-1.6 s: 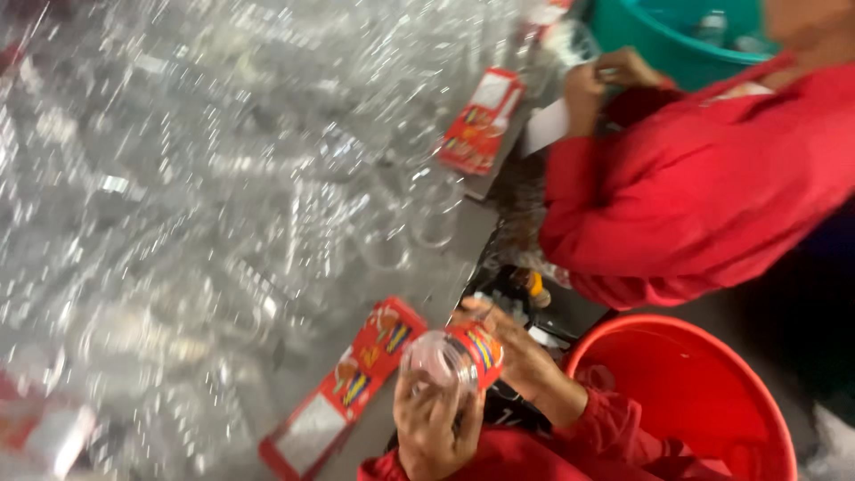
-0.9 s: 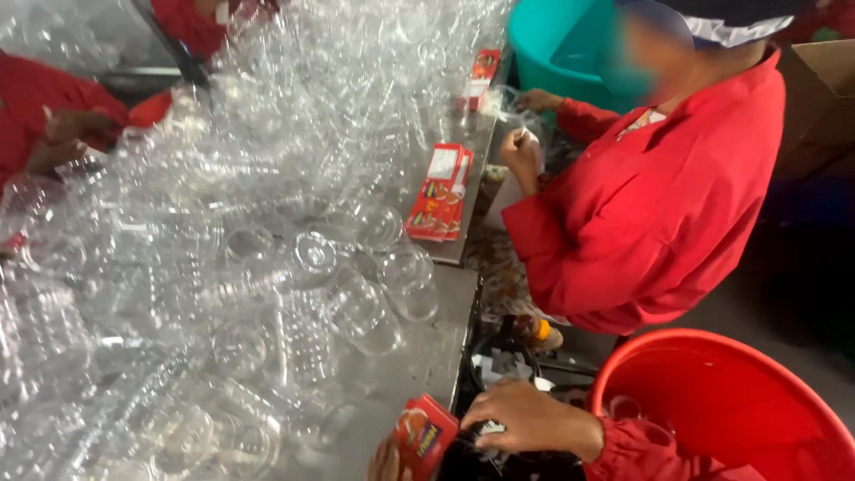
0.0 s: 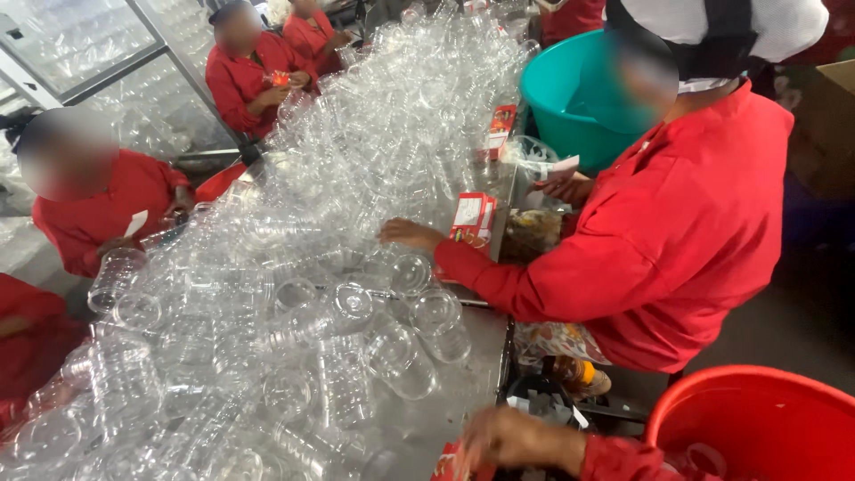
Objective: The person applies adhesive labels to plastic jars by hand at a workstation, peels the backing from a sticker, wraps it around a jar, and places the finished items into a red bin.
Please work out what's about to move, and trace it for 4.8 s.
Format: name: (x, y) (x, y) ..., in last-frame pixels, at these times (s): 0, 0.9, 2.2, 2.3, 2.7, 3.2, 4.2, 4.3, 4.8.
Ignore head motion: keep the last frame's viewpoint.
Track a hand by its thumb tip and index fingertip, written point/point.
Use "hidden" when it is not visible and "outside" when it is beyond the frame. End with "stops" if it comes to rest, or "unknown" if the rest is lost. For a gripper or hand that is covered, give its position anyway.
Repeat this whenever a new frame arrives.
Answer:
red noodle label: (457, 465) (445, 478) (435, 466) (454, 463) (425, 465) outside outside (451, 480) (443, 472)
left hand: (446, 453)/(426, 443) (459, 476)/(451, 474) outside (439, 470)/(427, 460) (397, 469)/(394, 463) (480, 478)/(467, 472) outside/(443, 474) (436, 477)/(434, 469) (440, 473)/(437, 470)
right hand: (479, 458)/(473, 454) (481, 410)/(472, 435) (480, 425)/(473, 420) (477, 465)/(461, 452) (488, 416)/(471, 422) outside (477, 413)/(470, 424) (475, 452)/(466, 446) (506, 376)/(503, 384)

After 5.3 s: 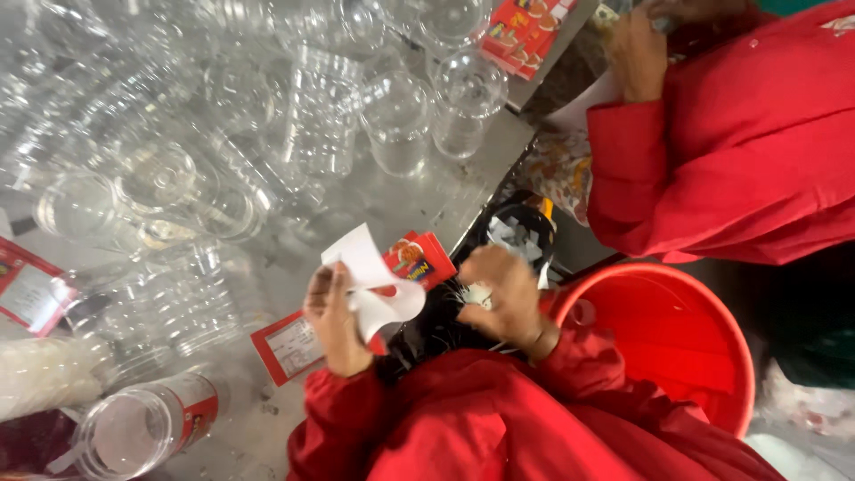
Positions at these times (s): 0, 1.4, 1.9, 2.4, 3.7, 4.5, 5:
red noodle label: (374, 283) (561, 262) (461, 368) (461, 307) (681, 223) (586, 284) (542, 288)
clear ribbed plastic jar: (321, 112) (309, 193) (474, 359) (466, 306) (380, 295) (343, 221) (345, 211)
left hand: (346, 276)/(349, 271) (350, 222)/(341, 231) (443, 345)/(452, 315) (436, 331)/(425, 285) (330, 276)/(339, 272) (340, 229)/(343, 210) (359, 235)/(352, 207)
right hand: (460, 309)/(467, 275) (602, 259)/(596, 247) (460, 330)/(456, 319) (510, 284)/(487, 278) (641, 232)/(637, 206) (623, 261)/(624, 226) (562, 258)/(586, 245)

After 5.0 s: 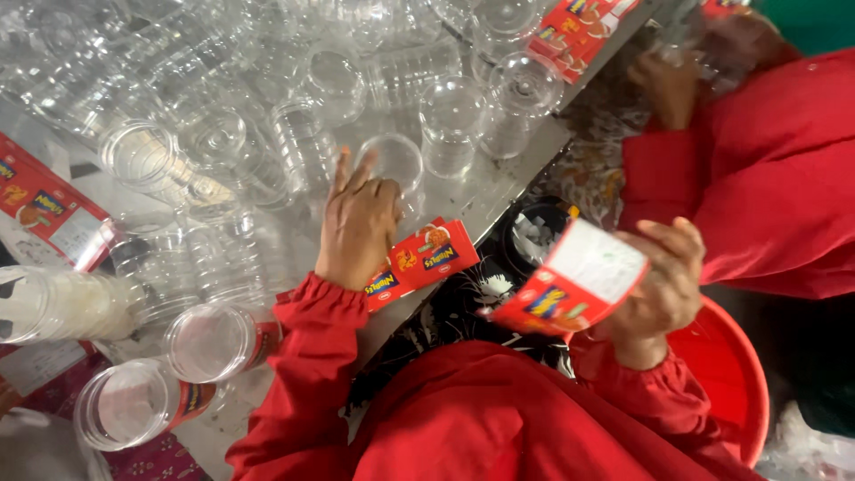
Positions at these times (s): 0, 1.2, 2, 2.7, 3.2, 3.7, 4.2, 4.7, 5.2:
red noodle label: (572, 283) (501, 267) (487, 267) (480, 270) (484, 292) (524, 284) hidden hidden hidden
clear ribbed plastic jar: (389, 180) (507, 285) (498, 261) (482, 271) (476, 291) (513, 285) hidden hidden hidden
red noodle label: (387, 277) (387, 277) (387, 277) (387, 277) (387, 277) (387, 277) (354, 277) (356, 283) (412, 263)
left hand: (398, 207)/(396, 178) (478, 302)/(468, 251) (461, 277)/(453, 243) (454, 294)/(446, 252) (461, 296)/(464, 283) (482, 319)/(475, 298) (415, 274)/(410, 270) (406, 275)/(391, 238) (446, 305)/(445, 300)
right hand: (597, 257)/(624, 246) (532, 254)/(536, 223) (513, 297)/(508, 289) (495, 312)/(488, 312) (497, 298)/(500, 284) (563, 280)/(558, 246) (476, 280)/(479, 239) (546, 234)/(544, 234) (459, 303)/(457, 288)

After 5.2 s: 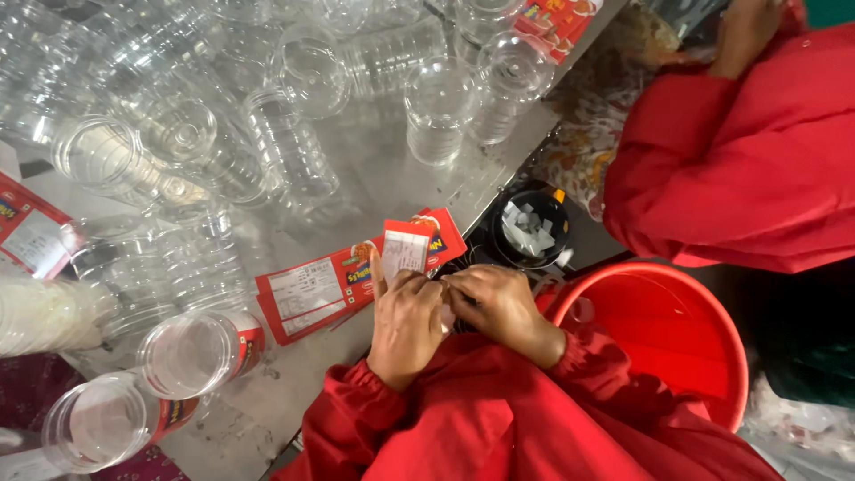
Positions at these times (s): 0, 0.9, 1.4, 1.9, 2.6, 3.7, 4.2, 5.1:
red noodle label: (407, 261) (434, 283) (479, 340) (462, 312) (448, 297) (478, 255) (572, 260) (485, 339)
clear ribbed plastic jar: (291, 150) (291, 150) (291, 150) (291, 150) (291, 150) (291, 150) (350, 197) (494, 323)
left hand: (442, 300)/(441, 295) (428, 282)/(424, 281) (464, 311)/(460, 276) (447, 300)/(441, 280) (437, 286)/(434, 275) (439, 243)/(427, 222) (337, 226)/(328, 196) (469, 320)/(474, 302)
right hand: (454, 297)/(452, 282) (502, 258)/(495, 256) (462, 318)/(469, 314) (475, 290)/(473, 287) (490, 263)/(484, 265) (484, 276)/(473, 273) (600, 256)/(599, 246) (485, 314)/(486, 299)

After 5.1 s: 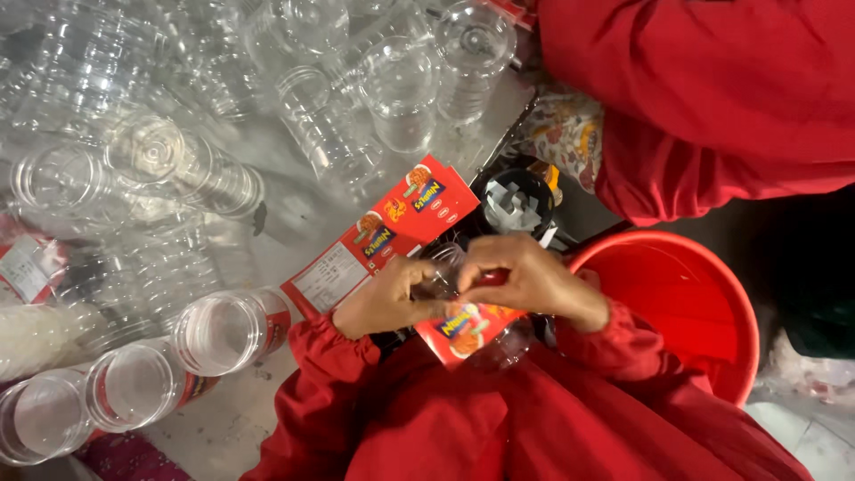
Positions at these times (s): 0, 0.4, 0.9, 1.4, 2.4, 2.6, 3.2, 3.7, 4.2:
red noodle label: (468, 327) (489, 289) (466, 236) (474, 261) hidden hidden hidden hidden hidden
clear ribbed plastic jar: (478, 310) (502, 283) (476, 226) (452, 266) hidden hidden hidden hidden hidden
bunch of clear jars with red labels: (144, 383) (144, 383) (144, 383) (144, 383) (65, 407) (84, 399) (564, 283) (611, 315) hidden
red noodle label: (377, 240) (377, 240) (377, 240) (377, 240) (377, 240) (377, 240) (387, 219) (364, 227) (339, 225)
left hand: (454, 309)/(458, 291) (456, 290)/(457, 246) (445, 271)/(431, 229) (459, 297)/(448, 287) (80, 411)/(64, 392) (65, 417)/(48, 412) (418, 255)/(408, 220) (423, 227)/(405, 168) (385, 228)/(386, 222)
right hand: (470, 301)/(471, 287) (532, 283)/(525, 265) (502, 295)/(488, 287) (477, 287)/(500, 238) (165, 369)/(67, 400) (171, 383)/(70, 418) (609, 297)/(602, 273) (612, 280)/(616, 254) (453, 218)/(448, 202)

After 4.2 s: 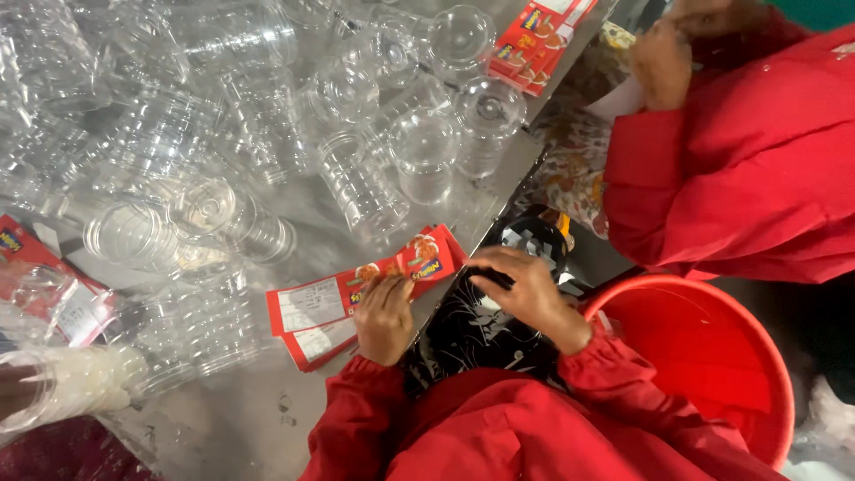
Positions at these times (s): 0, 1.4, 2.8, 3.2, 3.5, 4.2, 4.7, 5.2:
red noodle label: (363, 287) (424, 300) (439, 349) (429, 306) (416, 282) (547, 254) (518, 334) (460, 330)
clear ribbed plastic jar: (361, 187) (361, 187) (361, 187) (361, 187) (361, 187) (389, 228) (466, 352) (483, 325)
left hand: (406, 288)/(407, 282) (410, 310)/(409, 305) (431, 338)/(432, 327) (406, 292)/(405, 284) (385, 277)/(384, 270) (388, 255)/(389, 219) (426, 326)/(430, 307) (429, 332)/(432, 296)
right hand: (470, 280)/(465, 265) (490, 267)/(480, 271) (449, 341)/(453, 334) (540, 222)/(541, 244) (481, 307)/(488, 271) (581, 244)/(572, 235) (522, 296)/(523, 294) (525, 340)/(522, 322)

